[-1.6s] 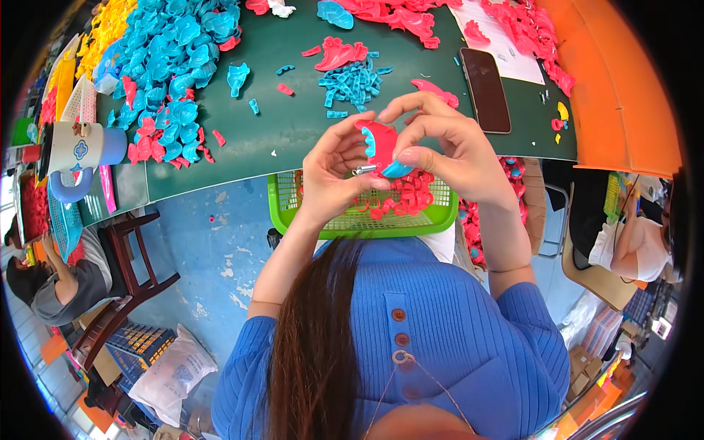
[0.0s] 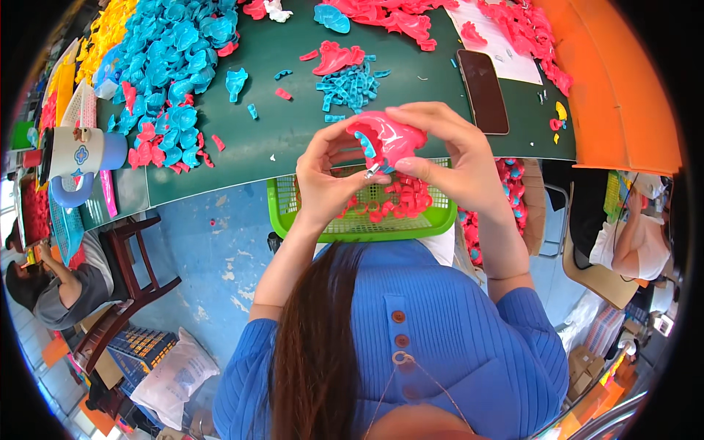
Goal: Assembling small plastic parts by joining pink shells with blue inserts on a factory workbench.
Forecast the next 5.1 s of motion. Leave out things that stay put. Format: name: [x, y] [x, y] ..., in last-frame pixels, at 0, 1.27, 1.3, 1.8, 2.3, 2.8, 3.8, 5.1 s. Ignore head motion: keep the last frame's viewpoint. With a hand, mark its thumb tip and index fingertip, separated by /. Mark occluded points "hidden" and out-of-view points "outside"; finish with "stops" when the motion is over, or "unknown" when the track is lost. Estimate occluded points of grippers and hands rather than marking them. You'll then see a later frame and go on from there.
pink and blue toy body: [376, 151] [378, 145] [377, 142] [376, 133] [387, 146] [318, 153] [365, 160] [496, 204]
pink shell half: [392, 134] [383, 138] [381, 135] [389, 127] [391, 131] [317, 141] [366, 143] [498, 200]
left hand: [386, 177]/[352, 117] [372, 161]/[354, 115] [368, 155]/[353, 114] [382, 165]/[347, 110] [380, 166]/[344, 109] [333, 173]/[311, 136] [376, 187]/[351, 135] [396, 201]/[393, 146]
right hand: [404, 170]/[394, 115] [387, 173]/[376, 122] [387, 173]/[376, 120] [392, 168]/[386, 113] [404, 154]/[391, 114] [375, 199]/[375, 193] [408, 152]/[399, 128] [497, 187]/[506, 186]

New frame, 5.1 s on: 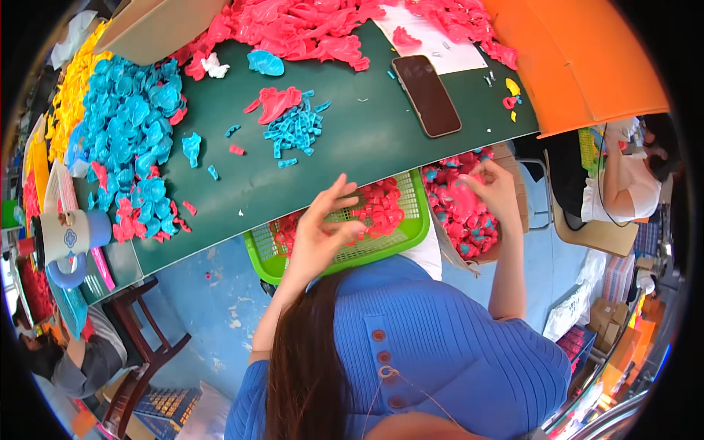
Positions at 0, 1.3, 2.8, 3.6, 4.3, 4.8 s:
pink shell half: [406, 38] [307, 181] [328, 178] [330, 184] [308, 177] [307, 170]
small metal pin: hidden hidden hidden [343, 174] [322, 163] [301, 144]
left hand: [362, 226]/[346, 175] [262, 172]/[311, 148] [288, 167]/[325, 153] [308, 178]/[332, 167] [288, 184]/[292, 156] [322, 185]/[282, 165]
right hand: [464, 181]/[473, 178] [441, 59]/[436, 53] [353, 170]/[346, 167] [355, 177]/[356, 174] [330, 99]/[325, 92] [328, 165]/[323, 153]

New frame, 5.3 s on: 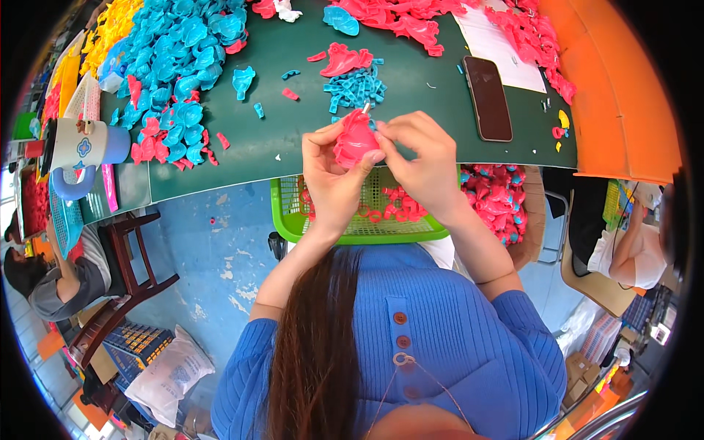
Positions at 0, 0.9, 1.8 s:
pink shell half: [355, 139] [309, 132] [313, 130]
small metal pin: [366, 108] [328, 111] [344, 121]
small blue insert: [373, 125] [329, 131] [330, 141]
left hand: [380, 155]/[343, 130] [300, 137]/[297, 117] [286, 127]/[302, 120]
right hand: [386, 140]/[382, 128] [308, 33]/[308, 26] [316, 74]/[301, 67]

